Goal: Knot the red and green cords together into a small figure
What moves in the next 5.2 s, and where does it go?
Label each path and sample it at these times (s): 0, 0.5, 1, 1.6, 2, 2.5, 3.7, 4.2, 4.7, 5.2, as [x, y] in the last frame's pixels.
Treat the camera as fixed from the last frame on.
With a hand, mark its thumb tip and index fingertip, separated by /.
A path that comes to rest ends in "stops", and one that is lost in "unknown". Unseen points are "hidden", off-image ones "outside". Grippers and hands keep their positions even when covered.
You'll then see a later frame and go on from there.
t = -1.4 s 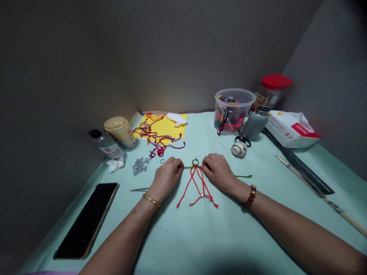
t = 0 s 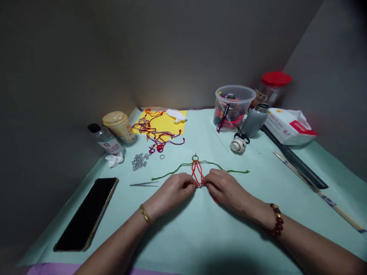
red and green knotted cords: [196, 169] [196, 168] [196, 168] [196, 167] [207, 167] [209, 169] [198, 166] [196, 167] [196, 167] [200, 168]
left hand: [192, 186]/[197, 190] [183, 178]/[185, 185] [178, 176]/[179, 181] [178, 176]/[176, 180] [203, 173]/[206, 172] [208, 171]/[207, 175] [196, 177]/[196, 177] [204, 191]/[202, 198] [202, 192]/[201, 197] [195, 166]/[199, 168]
right hand: [209, 184]/[203, 188] [212, 175]/[208, 179] [216, 173]/[211, 175] [217, 172]/[217, 175] [227, 164]/[227, 166] [228, 168]/[229, 173] [205, 178]/[206, 179] [204, 177]/[206, 178] [205, 175]/[206, 177] [212, 157]/[211, 162]

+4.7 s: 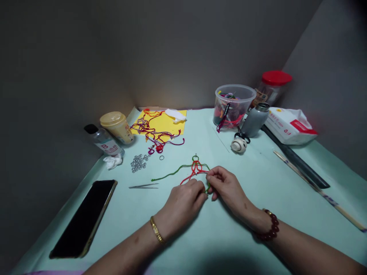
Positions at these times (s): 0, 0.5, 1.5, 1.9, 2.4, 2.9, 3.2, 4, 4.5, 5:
left hand: [203, 194]/[202, 199] [195, 167]/[199, 169] [196, 164]/[197, 161] [192, 164]/[197, 165] [191, 164]/[196, 164] [194, 166]/[199, 167] [195, 165]/[197, 168] [195, 165]/[196, 169] stops
right hand: [206, 177]/[207, 178] [213, 157]/[212, 163] [206, 161]/[205, 164] [207, 161]/[204, 163] [206, 161]/[204, 164] [204, 164]/[204, 168] [204, 166]/[203, 167] [205, 161]/[203, 166] stops

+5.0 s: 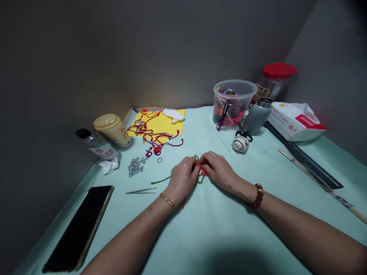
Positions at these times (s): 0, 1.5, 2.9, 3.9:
left hand: [197, 166]/[198, 170] [197, 174]/[204, 159] [202, 179]/[211, 176] [177, 175]/[176, 176]
right hand: [205, 165]/[201, 167] [208, 159]/[206, 161] [207, 148]/[206, 150] [214, 150]/[209, 142]

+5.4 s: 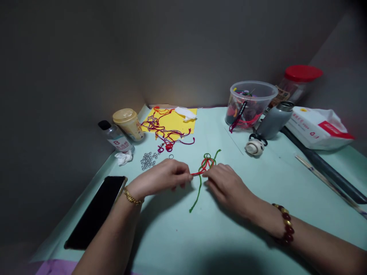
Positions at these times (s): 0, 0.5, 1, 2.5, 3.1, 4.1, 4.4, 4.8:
left hand: [193, 178]/[187, 188] [195, 162]/[197, 164] [200, 160]/[200, 165] [199, 160]/[202, 161] [199, 158]/[199, 163] [189, 153]/[193, 152] [187, 150]/[191, 149] [188, 154]/[192, 154]
right hand: [206, 182]/[202, 182] [203, 195]/[201, 201] [215, 174]/[212, 178] [207, 160]/[205, 163] [210, 159]/[204, 160] [214, 174]/[214, 178] [214, 174]/[215, 178] [203, 178]/[202, 180]

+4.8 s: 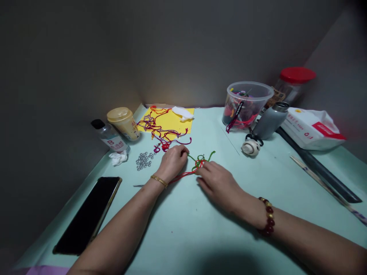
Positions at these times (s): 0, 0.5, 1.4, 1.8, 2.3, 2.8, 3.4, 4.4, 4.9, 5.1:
red and green knotted cords: [201, 163] [202, 165] [201, 166] [202, 167] [203, 169] [203, 171] [202, 168] stops
left hand: [184, 154]/[189, 155] [188, 154]/[188, 157] [190, 149]/[192, 150] [197, 163]/[188, 168] [191, 178]/[189, 181] [192, 182]/[190, 182] [200, 199]/[202, 189] [222, 227]/[227, 198] [220, 242]/[224, 198] [220, 244]/[223, 198]
right hand: [200, 179]/[199, 181] [192, 185]/[185, 184] [196, 187]/[189, 191] [215, 188]/[220, 186] [217, 181]/[219, 184] [218, 181]/[221, 185] [215, 158]/[209, 157] [214, 157]/[210, 156] stops

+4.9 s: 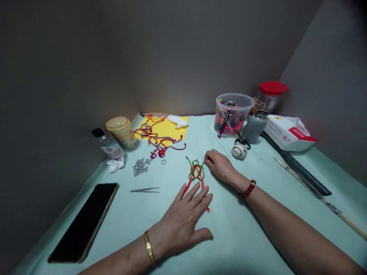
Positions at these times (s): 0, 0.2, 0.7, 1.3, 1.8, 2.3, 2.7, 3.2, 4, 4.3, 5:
right hand: [207, 161]/[205, 163] [206, 159]/[204, 161] [189, 159]/[190, 158] [190, 153]/[190, 155] [196, 146]/[197, 148] [196, 140]/[197, 142] [195, 137]/[196, 138] [195, 134]/[196, 135] [192, 132]/[192, 133] [193, 135]/[194, 136] [195, 134]/[196, 135]

